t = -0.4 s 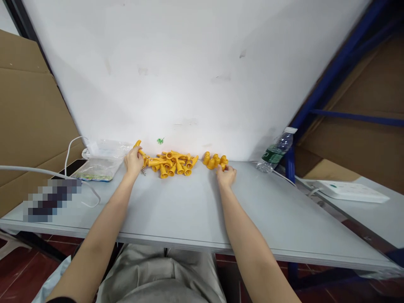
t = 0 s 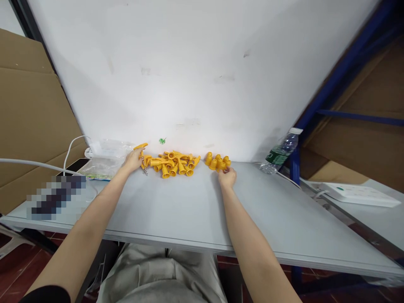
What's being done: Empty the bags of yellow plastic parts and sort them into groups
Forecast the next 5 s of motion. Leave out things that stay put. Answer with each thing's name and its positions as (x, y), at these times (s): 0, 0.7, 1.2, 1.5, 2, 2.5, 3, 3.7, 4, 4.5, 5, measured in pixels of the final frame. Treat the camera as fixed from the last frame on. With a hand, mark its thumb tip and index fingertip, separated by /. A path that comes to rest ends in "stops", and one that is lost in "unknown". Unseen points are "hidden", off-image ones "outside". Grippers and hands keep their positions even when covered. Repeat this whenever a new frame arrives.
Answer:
yellow corkscrew handle: (140, 148) (142, 155) (142, 156) (143, 157) hidden hidden hidden hidden hidden hidden hidden
yellow corkscrew handle: hidden hidden hidden hidden hidden (155, 161) (164, 153) (166, 169) stops
yellow cone-shaped cap: (156, 162) (156, 162) (156, 162) (156, 162) (156, 162) (159, 162) (175, 164) (181, 167) (179, 167) (179, 168) (183, 168)
left hand: (141, 158)/(145, 148) (147, 163)/(149, 158) (142, 169)/(149, 160) (143, 169)/(152, 161) (149, 159)/(154, 157) (160, 163)/(162, 162) (173, 158)/(171, 154) (169, 170)/(172, 163) stops
right hand: (220, 168)/(223, 166) (221, 170)/(223, 168) (221, 169)/(223, 168) (221, 170)/(222, 169) (223, 169)/(223, 168) (215, 163)/(211, 160) (176, 171)/(176, 162) (186, 170)/(182, 165) (180, 170)/(179, 164) (181, 170)/(179, 165) (188, 166)/(183, 164)

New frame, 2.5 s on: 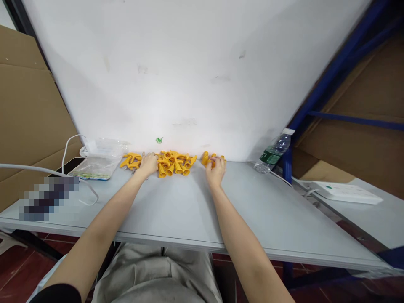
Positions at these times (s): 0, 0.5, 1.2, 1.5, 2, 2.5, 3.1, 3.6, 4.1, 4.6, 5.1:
yellow corkscrew handle: (151, 160) (161, 152) (163, 168) (163, 168) (163, 168) (164, 168) (151, 159) (138, 150) (137, 157) stops
yellow cone-shaped cap: (155, 161) (172, 163) (178, 166) (176, 166) (176, 168) (180, 167) (197, 161) (212, 166) stops
left hand: (157, 162)/(159, 161) (169, 157)/(168, 154) (165, 169)/(169, 163) (164, 169)/(166, 163) (165, 169)/(166, 164) (165, 169)/(167, 163) (156, 163)/(157, 158) (137, 158)/(142, 151) (138, 162)/(143, 158) (137, 159)/(141, 157) (90, 172)/(72, 164)
right hand: (211, 162)/(208, 159) (173, 170)/(172, 161) (182, 169)/(179, 165) (177, 169)/(175, 164) (178, 169)/(175, 164) (184, 166)/(180, 164) (195, 162)/(195, 159) (209, 168)/(212, 166) (210, 167)/(213, 164) (212, 167)/(213, 163) (215, 164)/(215, 161)

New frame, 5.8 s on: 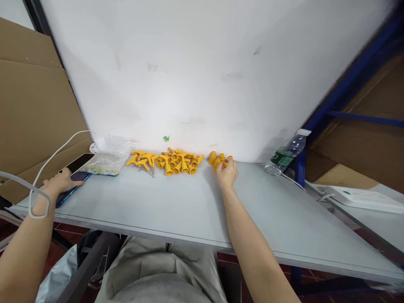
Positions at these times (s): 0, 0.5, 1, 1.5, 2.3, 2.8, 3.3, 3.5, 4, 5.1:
yellow corkscrew handle: hidden hidden hidden (161, 152) (165, 161) (164, 161) (166, 163) (168, 165) (167, 167) (155, 161)
yellow cone-shaped cap: hidden hidden hidden (169, 158) (182, 163) (181, 162) (182, 164) (181, 166) (182, 167) (239, 169)
left hand: (83, 179)/(69, 174) (90, 167)/(83, 166) (161, 163)/(168, 162) (162, 157)/(166, 156) (162, 162)/(166, 156) (164, 162)/(167, 157) (164, 164)/(167, 160) (168, 167)/(172, 162) (170, 169)/(171, 167) (156, 161)/(158, 156)
right hand: (222, 163)/(222, 161) (220, 162)/(220, 160) (203, 162)/(201, 160) (194, 162)/(192, 160) (182, 166)/(181, 159) (184, 165)/(182, 158) (183, 167)/(181, 161) (183, 168)/(179, 164) (182, 168)/(180, 167) (235, 167)/(239, 169)

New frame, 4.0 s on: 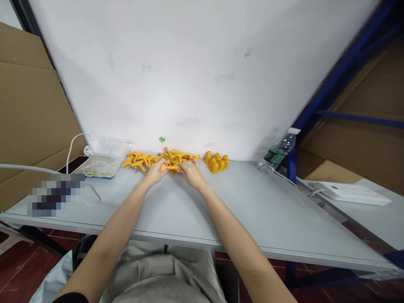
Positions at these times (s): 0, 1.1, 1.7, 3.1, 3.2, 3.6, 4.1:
yellow corkscrew handle: (163, 167) (151, 162) (149, 154) (146, 158) stops
yellow cone-shaped cap: (178, 167) (234, 168) (228, 168) stops
left hand: (166, 170)/(168, 167) (153, 162)/(155, 157) (149, 159)/(152, 154) (148, 167)/(152, 161) stops
right hand: (178, 168)/(176, 168) (230, 166)/(234, 168) (225, 168)/(231, 165) (164, 165)/(161, 160) (158, 164)/(157, 159) (153, 161)/(152, 160) (159, 163)/(162, 158)

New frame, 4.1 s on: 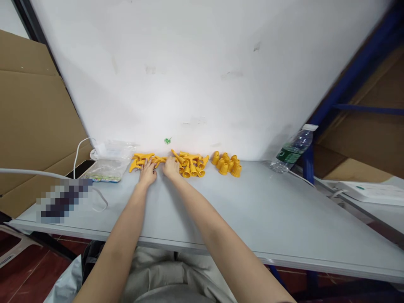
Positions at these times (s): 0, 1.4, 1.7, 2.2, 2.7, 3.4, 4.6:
yellow corkscrew handle: (160, 160) (170, 163) (172, 167) (172, 172) (173, 171) (167, 162) (149, 163)
yellow cone-shaped cap: (169, 162) (184, 168) (186, 167) (185, 170) (188, 170) (185, 170) (220, 168)
left hand: (153, 172)/(158, 165) (171, 168)/(175, 161) (173, 169)/(178, 163) (173, 172)/(177, 165) (175, 171)/(176, 165) (169, 168)/(173, 163) (152, 167)/(153, 158)
right hand: (165, 166)/(167, 160) (186, 171)/(182, 168) (192, 169)/(186, 169) (188, 172)/(182, 167) (193, 168)/(188, 167) (181, 173)/(179, 168) (215, 169)/(218, 165)

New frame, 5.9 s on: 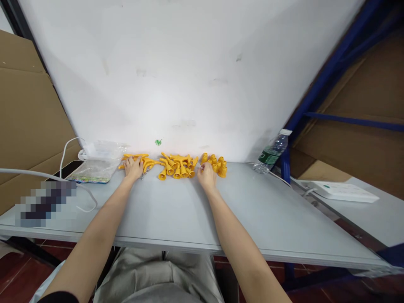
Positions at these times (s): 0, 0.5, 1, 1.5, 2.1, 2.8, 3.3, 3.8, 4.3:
yellow corkscrew with cap: hidden hidden (170, 160) (171, 160) (170, 151) (168, 166) (170, 167) stops
left hand: (141, 162)/(140, 157) (148, 161)/(150, 156) (164, 167)/(167, 166) (160, 171)/(163, 169) (162, 169)/(164, 165) (160, 166)/(164, 160) (164, 170)/(166, 163) stops
right hand: (201, 168)/(200, 166) (199, 168)/(198, 166) (196, 168)/(194, 167) (170, 163)/(174, 164) (173, 158)/(176, 159) (176, 170)/(174, 164) (183, 168)/(179, 166) stops

